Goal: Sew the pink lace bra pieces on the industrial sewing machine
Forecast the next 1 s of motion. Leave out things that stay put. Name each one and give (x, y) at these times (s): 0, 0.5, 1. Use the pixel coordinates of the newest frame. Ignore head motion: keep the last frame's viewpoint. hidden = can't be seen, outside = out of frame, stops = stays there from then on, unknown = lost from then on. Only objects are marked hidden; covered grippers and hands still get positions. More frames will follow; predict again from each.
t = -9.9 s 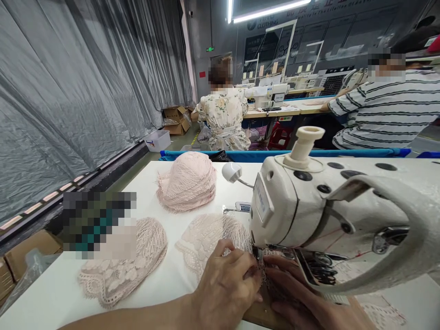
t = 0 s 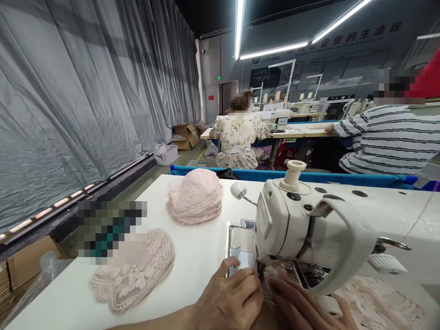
pink lace bra cup piece: (269, 298) (263, 325) outside

